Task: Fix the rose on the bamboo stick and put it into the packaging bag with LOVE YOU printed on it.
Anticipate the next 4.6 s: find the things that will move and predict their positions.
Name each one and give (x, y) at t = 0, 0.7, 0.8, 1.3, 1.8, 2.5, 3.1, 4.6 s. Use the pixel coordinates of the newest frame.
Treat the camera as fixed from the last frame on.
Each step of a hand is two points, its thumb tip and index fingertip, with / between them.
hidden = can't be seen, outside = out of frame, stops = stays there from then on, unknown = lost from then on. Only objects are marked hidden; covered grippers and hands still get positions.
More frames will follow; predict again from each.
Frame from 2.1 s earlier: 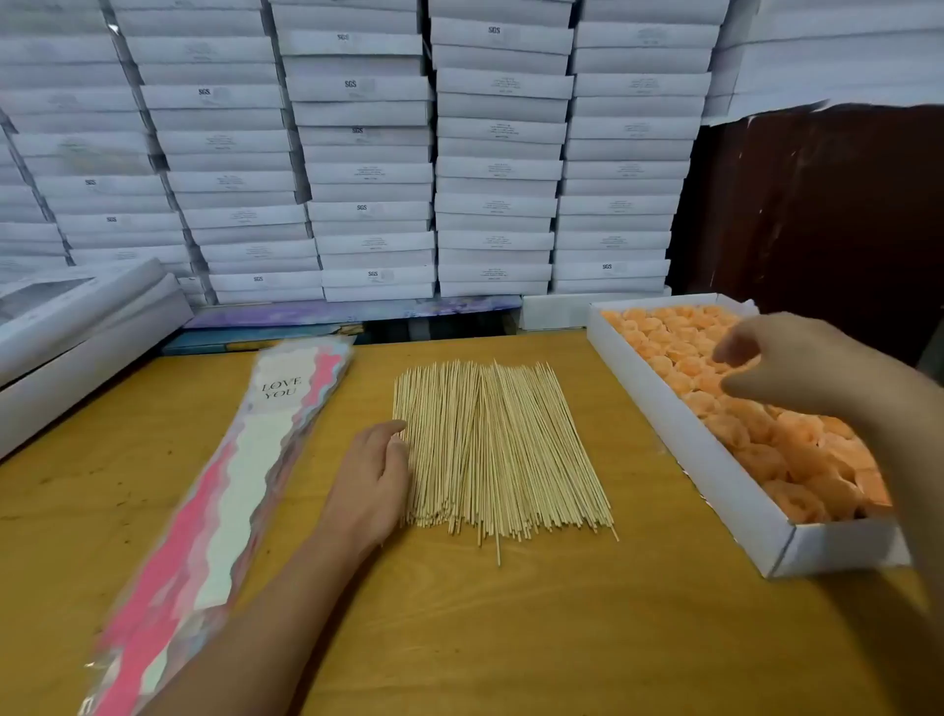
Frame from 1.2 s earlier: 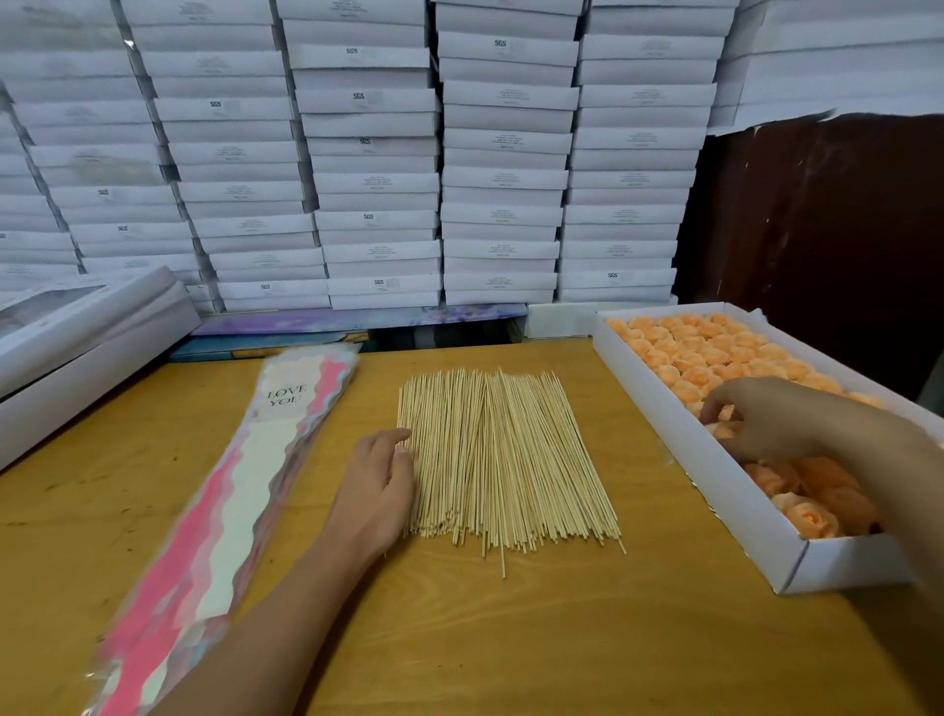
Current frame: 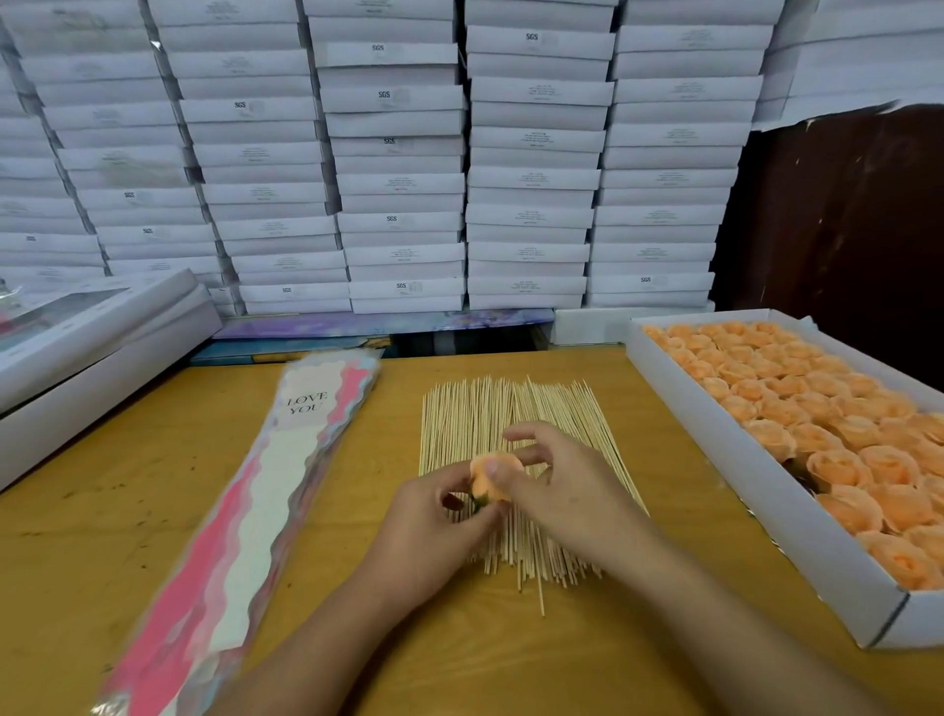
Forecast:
peach rose head: (494, 475) (442, 440) (439, 439) (437, 437) (415, 422) (373, 414) (371, 416) (361, 424)
bamboo stick: hidden hidden hidden (606, 475) (572, 469) (582, 513) (571, 521) (558, 499)
left hand: (500, 503)/(510, 473) (461, 457)/(459, 441) (460, 454)/(458, 440) (453, 451)/(454, 438) (435, 435)/(444, 426) (392, 423)/(411, 415) (394, 424)/(406, 416) (383, 429)/(393, 419)
right hand: (483, 460)/(491, 429) (553, 475)/(588, 489) (559, 476)/(592, 488) (577, 473)/(612, 488) (579, 492)/(579, 503) (606, 530)/(648, 558) (606, 538)/(659, 556) (572, 496)/(592, 533)

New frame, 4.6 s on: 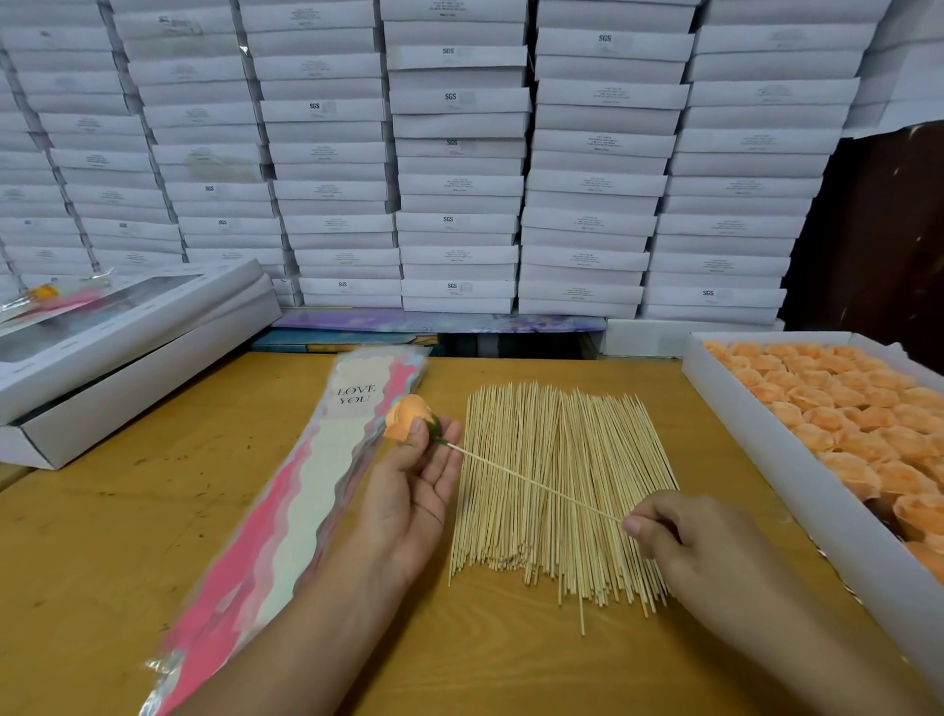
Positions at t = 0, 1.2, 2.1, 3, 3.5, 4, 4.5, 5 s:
peach rose head: (411, 419) (411, 412) (542, 302) (570, 285) (572, 305) (592, 312) (625, 296) (520, 325)
bamboo stick: (608, 515) (592, 533) (613, 509) (632, 506) (634, 510) (639, 516) (668, 506) (608, 523)
cream LOVE YOU packaging bag: (314, 489) (314, 489) (320, 477) (285, 477) (348, 483) (564, 572) (610, 600) (583, 598)
left hand: (431, 426)/(442, 417) (431, 418)/(440, 415) (339, 458)/(297, 475) (264, 453)/(273, 468) (358, 440)/(354, 433) (561, 563)/(565, 488) (603, 603)/(617, 583) (558, 465)/(565, 449)
right hand: (623, 514)/(642, 555) (600, 544)/(607, 581) (619, 565)/(595, 540) (631, 538)/(608, 513) (627, 539)/(611, 529) (630, 531)/(606, 513) (656, 507)/(633, 493) (598, 562)/(589, 547)

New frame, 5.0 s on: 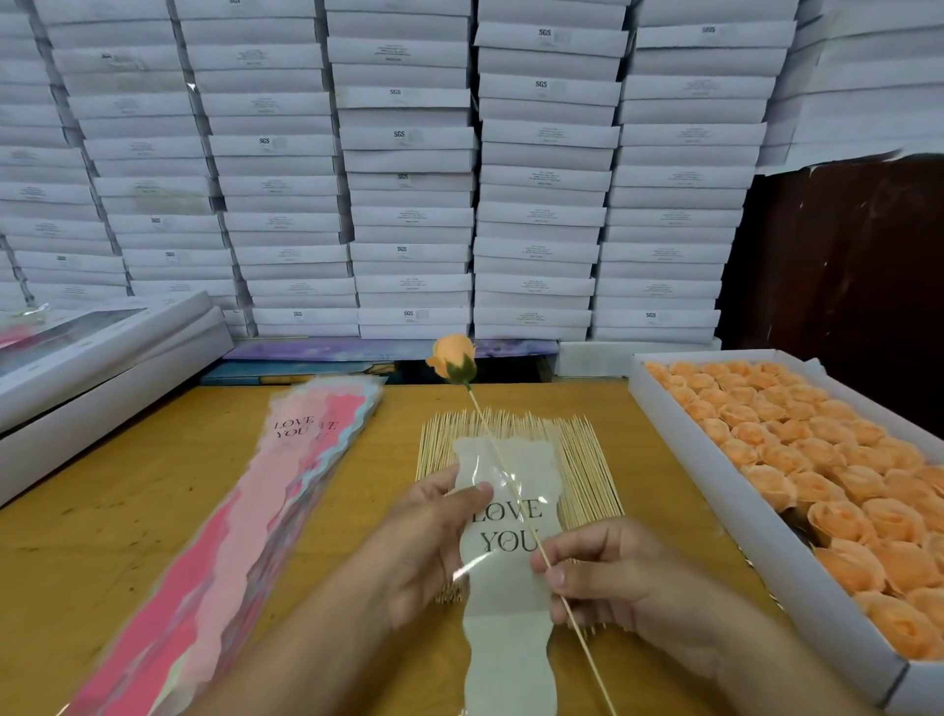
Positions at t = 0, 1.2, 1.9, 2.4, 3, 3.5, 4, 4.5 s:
peach rose head: (454, 359) (524, 333) (580, 161) (565, 193) (562, 198) (534, 242) (510, 277) (503, 294)
bamboo stick: (541, 549) (572, 533) (565, 349) (561, 378) (554, 389) (519, 426) (517, 462) (508, 493)
cream LOVE YOU packaging bag: (510, 627) (490, 673) (488, 678) (485, 683) (484, 680) (499, 675) (497, 678) (490, 674)
left hand: (497, 493)/(507, 476) (514, 532)/(502, 519) (518, 544)/(498, 523) (521, 552)/(510, 531) (518, 542)/(502, 528) (514, 528)/(508, 524) (530, 545)/(520, 536) (520, 538)/(514, 526)
right hand: (531, 589)/(525, 574) (557, 532)/(549, 523) (555, 346)/(554, 340) (553, 372)/(550, 364) (546, 384)/(543, 376) (507, 421)/(505, 421) (506, 407)/(504, 411) (496, 426)/(493, 428)

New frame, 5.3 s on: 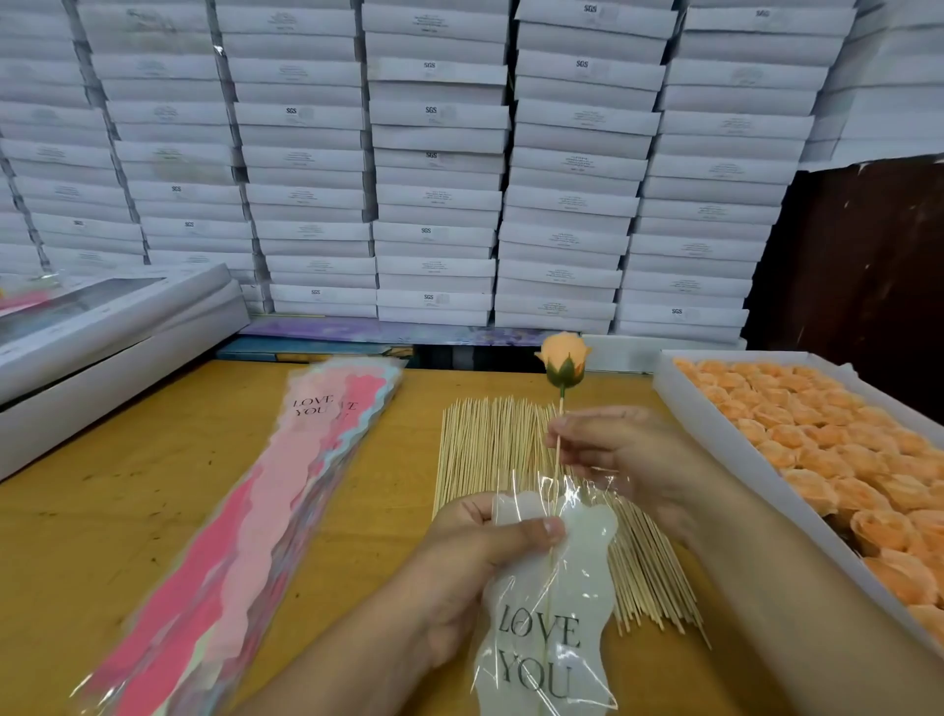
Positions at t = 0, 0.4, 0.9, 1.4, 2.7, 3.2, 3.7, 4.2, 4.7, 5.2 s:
peach rose head: (563, 359) (566, 391) (562, 418) (543, 480) (548, 545) (539, 564) (520, 529) (539, 488) (592, 439) (559, 410)
bamboo stick: (553, 554) (556, 581) (551, 607) (544, 642) (519, 679) (516, 682) (530, 659) (547, 615) (608, 554) (571, 516)
cream LOVE YOU packaging bag: (543, 657) (545, 666) (538, 676) (534, 672) (524, 678) (514, 678) (528, 661) (553, 645) (614, 600) (576, 572)
left hand: (572, 542)/(565, 526) (578, 551)/(570, 534) (568, 555)/(562, 539) (558, 538)/(544, 516) (552, 530)/(535, 491) (556, 541)/(533, 496) (520, 483)/(510, 461) (524, 474)/(526, 471) (610, 614)/(616, 596) (596, 582)/(602, 554)
right hand: (546, 429)/(542, 439) (544, 434)/(542, 450) (562, 397)/(568, 379) (556, 434)/(529, 442) (571, 458)/(539, 450) (556, 467)/(537, 448) (536, 496)/(521, 505) (524, 530)/(514, 517) (581, 476)/(576, 467) (566, 483)/(554, 481)

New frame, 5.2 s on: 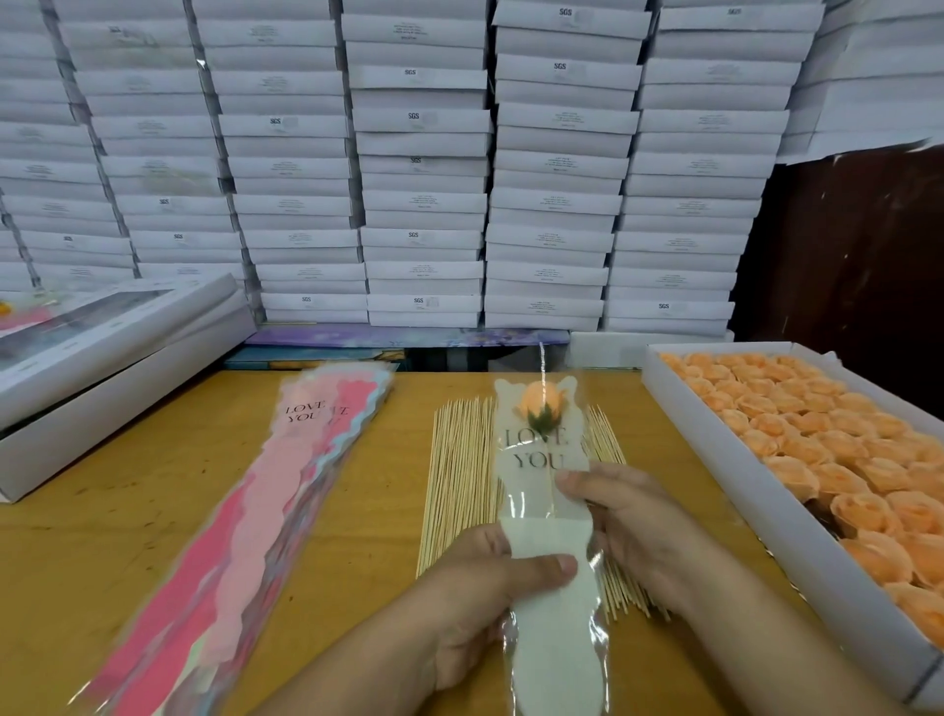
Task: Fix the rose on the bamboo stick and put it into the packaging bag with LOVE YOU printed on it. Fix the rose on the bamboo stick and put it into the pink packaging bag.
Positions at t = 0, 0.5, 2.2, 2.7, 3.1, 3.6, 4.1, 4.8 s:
peach rose head: (541, 406) (550, 393) (150, 414) (158, 415) stops
cream LOVE YOU packaging bag: (553, 561) (557, 546) (32, 515) (40, 518) stops
peach rose head: (792, 477) (792, 477) (792, 477) (792, 477) (792, 477) (785, 471) (796, 473) (546, 481)
left hand: (581, 572)/(586, 545) (589, 582)/(589, 557) (52, 530)/(2, 522) (295, 467)/(261, 468) (300, 474)/(269, 464) (300, 482)/(271, 472) (300, 481)/(269, 472) (506, 538)/(499, 486)
right hand: (551, 478)/(540, 476) (549, 490)/(544, 483) (594, 454)/(571, 458) (595, 452)/(573, 456) (623, 442)/(608, 432) (811, 469)/(765, 450) (781, 458)/(777, 450) (543, 467)/(541, 474)

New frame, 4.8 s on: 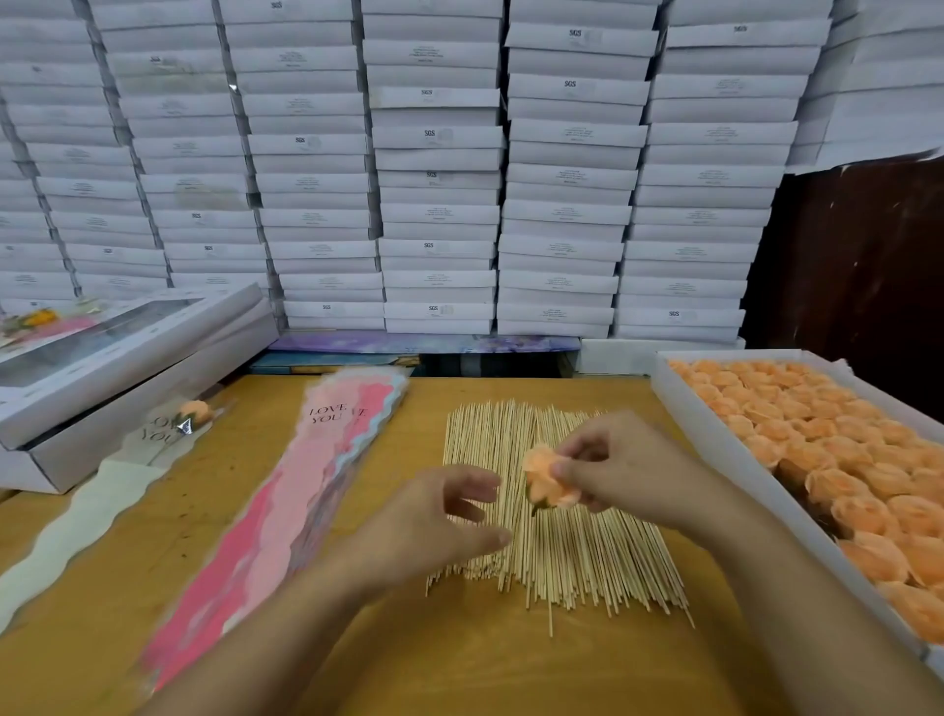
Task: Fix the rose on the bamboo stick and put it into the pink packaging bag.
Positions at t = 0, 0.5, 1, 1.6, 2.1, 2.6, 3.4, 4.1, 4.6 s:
peach rose head: (549, 477) (531, 511) (472, 436) (462, 436) (469, 442) (446, 430) (402, 416) stops
bamboo stick: hidden hidden hidden hidden (647, 505) (614, 480) (601, 510) stops
left hand: (512, 532)/(507, 484) (557, 540)/(551, 523) (490, 451)/(482, 447) (481, 445)/(477, 451) (484, 449)/(480, 453) (460, 434)/(471, 444) (417, 418)/(430, 423) stops
right hand: (548, 465)/(546, 472) (526, 495)/(524, 504) (616, 497)/(646, 515) (642, 509)/(670, 512) (642, 511)/(672, 506) (616, 505)/(636, 528) (631, 524)/(633, 538) (632, 522)/(617, 521) (623, 514)/(609, 511)

